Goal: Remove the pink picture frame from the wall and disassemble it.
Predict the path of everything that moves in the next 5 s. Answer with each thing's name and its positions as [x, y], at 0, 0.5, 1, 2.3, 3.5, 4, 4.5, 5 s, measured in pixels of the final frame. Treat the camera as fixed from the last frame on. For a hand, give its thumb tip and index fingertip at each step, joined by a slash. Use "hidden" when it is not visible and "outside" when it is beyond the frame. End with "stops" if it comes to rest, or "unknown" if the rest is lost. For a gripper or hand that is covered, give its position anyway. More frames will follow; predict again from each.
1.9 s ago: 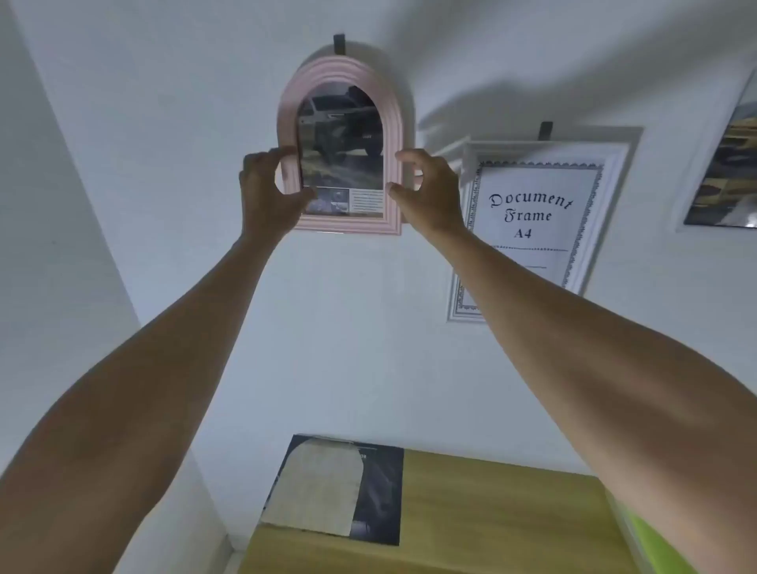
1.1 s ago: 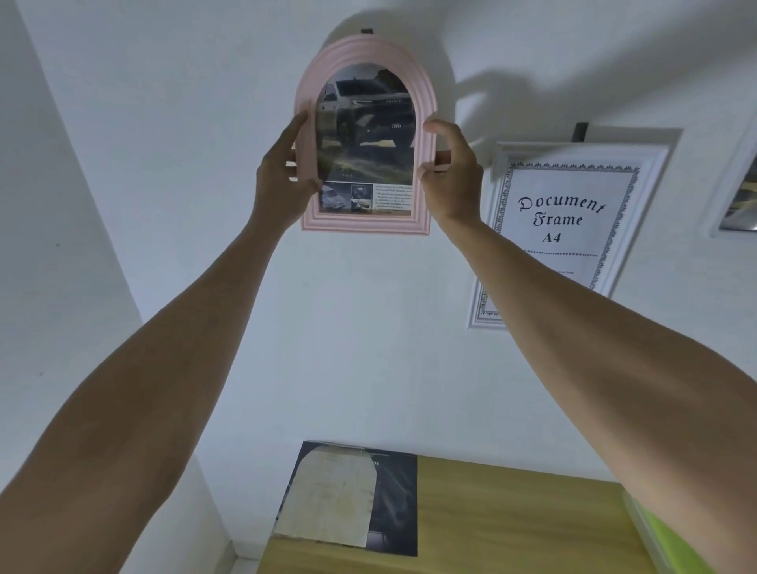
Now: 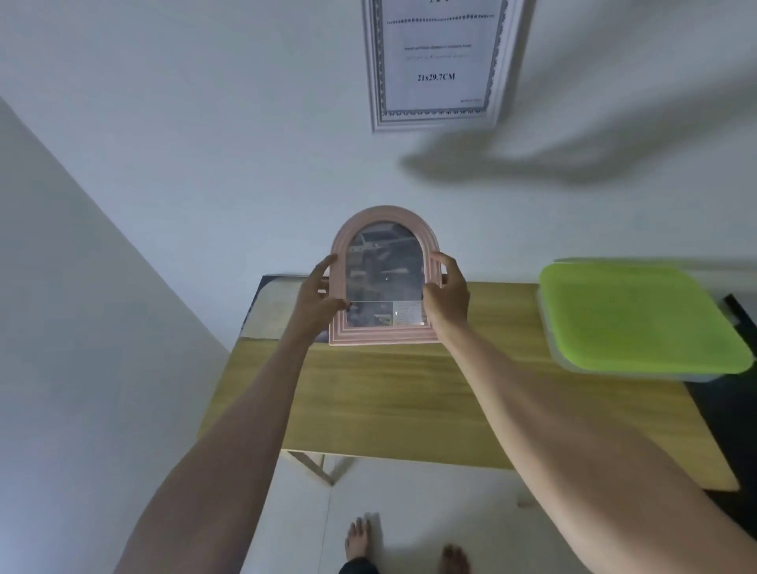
pink arched picture frame: [386, 277] [400, 317] [389, 317] [409, 336] [410, 381] stops
brown arched backing board: hidden hidden hidden [407, 334] [409, 376] stops
arched car brochure cutout: [386, 276] [400, 315] [391, 320] hidden hidden hidden hidden hidden
left hand: [346, 308]/[337, 258] [365, 344]/[353, 295] [373, 333]/[373, 273] [387, 328]/[374, 297] [405, 395]/[372, 342] [405, 431]/[373, 357] stops
right hand: [435, 294]/[429, 257] [446, 332]/[445, 299] [380, 259]/[389, 242] [449, 318]/[455, 287] [411, 340]/[413, 320] [402, 345]/[410, 329] [396, 342]/[408, 329] [442, 363]/[441, 352]

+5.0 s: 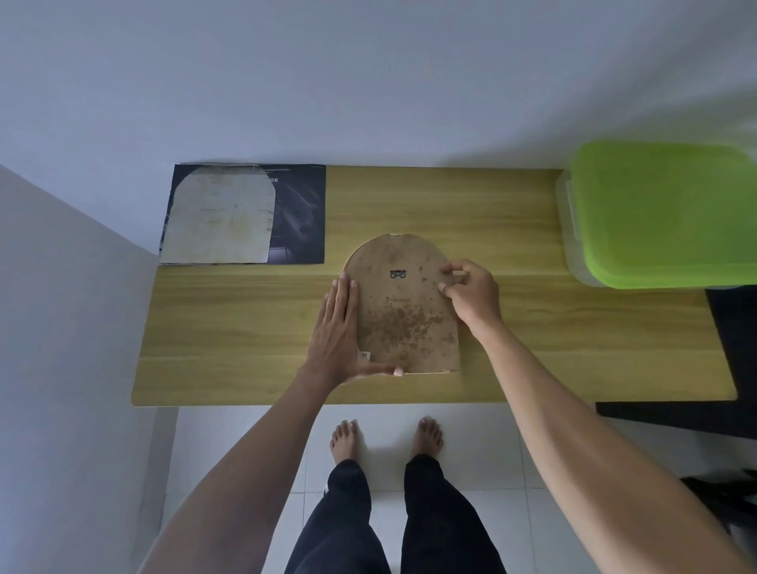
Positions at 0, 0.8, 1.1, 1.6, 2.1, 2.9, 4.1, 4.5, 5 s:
pink arched picture frame: [401, 308] [384, 305] stops
brown arched backing board: [402, 307] [491, 292] [509, 308] [511, 313] [507, 316] [508, 308] stops
arched car brochure cutout: hidden [394, 304] [394, 304] [394, 304] [394, 304] [384, 300] [479, 310] [572, 350] [605, 341]
left hand: [403, 371]/[349, 282] [459, 294]/[444, 261] [484, 310]/[470, 278] [485, 317]/[477, 292] [470, 307]/[459, 283] [378, 320]/[354, 293] [452, 321]/[446, 287] [552, 362]/[545, 327] [599, 350]/[588, 314]
right hand: [442, 286]/[442, 272] [532, 279]/[537, 251] [546, 294]/[554, 265] [538, 300]/[553, 275] [520, 294]/[527, 272] [413, 317]/[419, 286] [535, 330]/[530, 289] [630, 362]/[630, 331] [671, 354]/[672, 323]

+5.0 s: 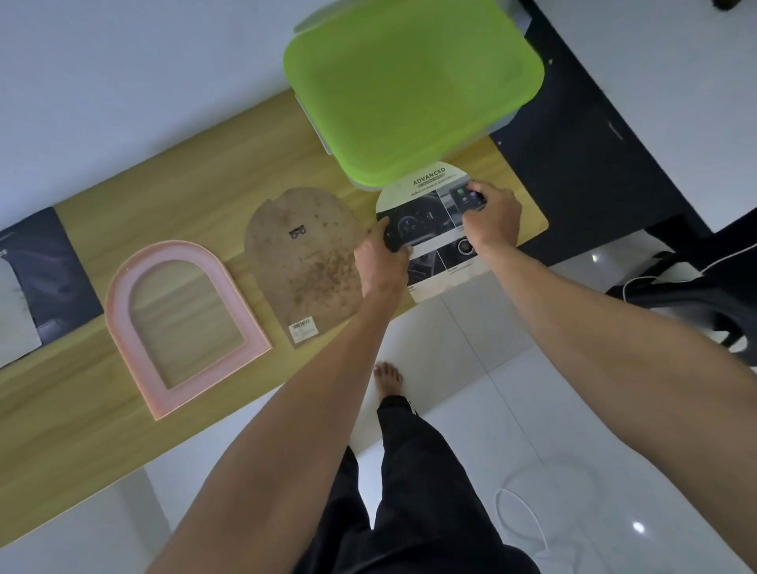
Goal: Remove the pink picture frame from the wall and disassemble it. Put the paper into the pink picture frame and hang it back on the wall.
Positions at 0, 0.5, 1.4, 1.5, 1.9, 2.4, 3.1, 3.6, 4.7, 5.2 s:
arched car brochure cutout: [433, 231] [432, 232] [458, 215] stops
cream-backed arched truck picture: [12, 314] [12, 314] [12, 314] [12, 314] [0, 306] outside [190, 282] [220, 298] [196, 315] [196, 315]
left hand: [405, 251]/[385, 221] [392, 239]/[377, 223] outside outside outside outside [109, 344]/[89, 318] [153, 357]/[123, 334] [290, 274]/[250, 254] [260, 278]/[249, 247]
right hand: [474, 217]/[465, 186] [463, 208]/[461, 189] [26, 315]/[19, 290] [5, 325]/[1, 297] outside outside [195, 296]/[179, 254] [228, 318]/[216, 282] [324, 253]/[338, 218] [328, 251]/[340, 221]

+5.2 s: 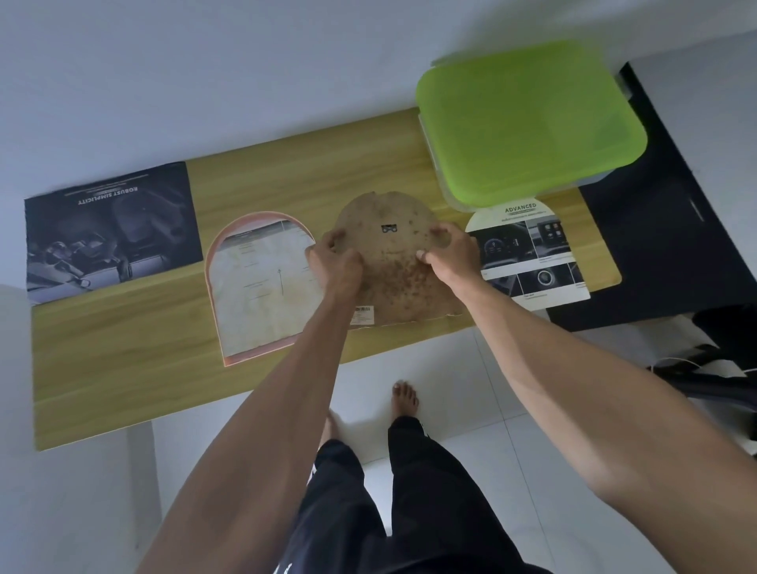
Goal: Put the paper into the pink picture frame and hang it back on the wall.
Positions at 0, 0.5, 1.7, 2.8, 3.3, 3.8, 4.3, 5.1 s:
pink arched picture frame: [265, 288] [265, 288] [265, 288] [269, 279] [269, 278] [266, 279] [271, 280] [254, 256]
brown arched backing board: [394, 258] [313, 255] [278, 281] [277, 277] [277, 275] [275, 274] [280, 274] [264, 250]
left hand: [352, 261]/[347, 233] [266, 261]/[246, 235] [232, 285]/[209, 268] [245, 323]/[215, 279] [240, 336]/[220, 277] [243, 332]/[219, 286] [248, 329]/[221, 286] [244, 315]/[218, 273]
right hand: [414, 253]/[430, 230] [332, 245]/[345, 212] [298, 266]/[307, 233] [314, 312]/[317, 250] [314, 320]/[317, 253] [307, 299]/[313, 250] [315, 296]/[319, 248] [296, 267]/[297, 211]

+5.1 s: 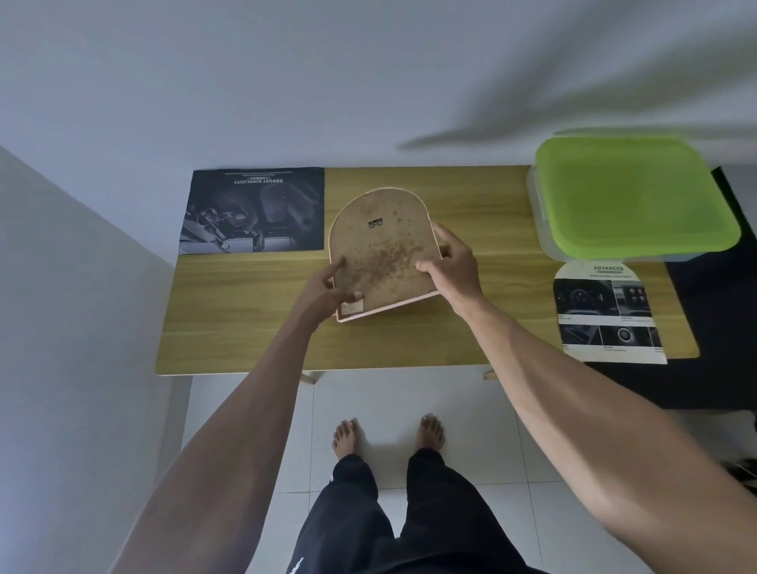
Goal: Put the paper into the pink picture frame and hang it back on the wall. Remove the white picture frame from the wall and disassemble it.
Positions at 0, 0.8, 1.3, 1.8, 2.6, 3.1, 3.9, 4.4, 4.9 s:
pink arched picture frame: [383, 253] [392, 160] [394, 158] outside hidden hidden hidden hidden hidden
brown arched backing board: [383, 252] [385, 165] hidden hidden hidden hidden hidden hidden hidden
cream-backed arched truck picture: hidden hidden [396, 157] outside hidden hidden hidden hidden hidden
left hand: [361, 300]/[342, 262] [416, 162]/[375, 90] [329, 177]/[326, 121] [238, 8]/outside unknown
right hand: [422, 269]/[433, 224] [404, 194]/[443, 128] [450, 175]/[450, 150] [399, 9]/outside unknown

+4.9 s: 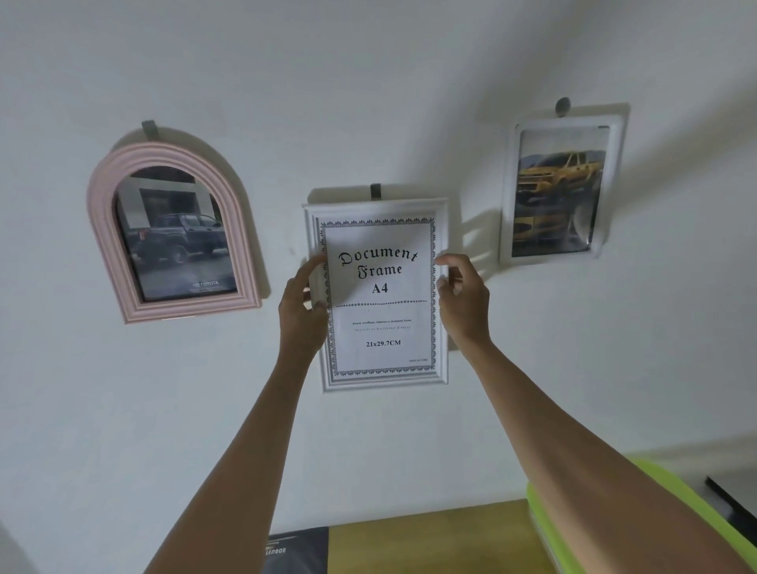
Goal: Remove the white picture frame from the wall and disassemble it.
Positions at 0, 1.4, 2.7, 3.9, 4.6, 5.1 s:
white A4 document frame: [381, 293] outside [401, 553] outside outside outside
left hand: [315, 315]/[324, 260] outside [357, 572]/[342, 536] outside outside outside
right hand: [444, 285]/[435, 265] outside [431, 513]/[425, 455] outside outside outside

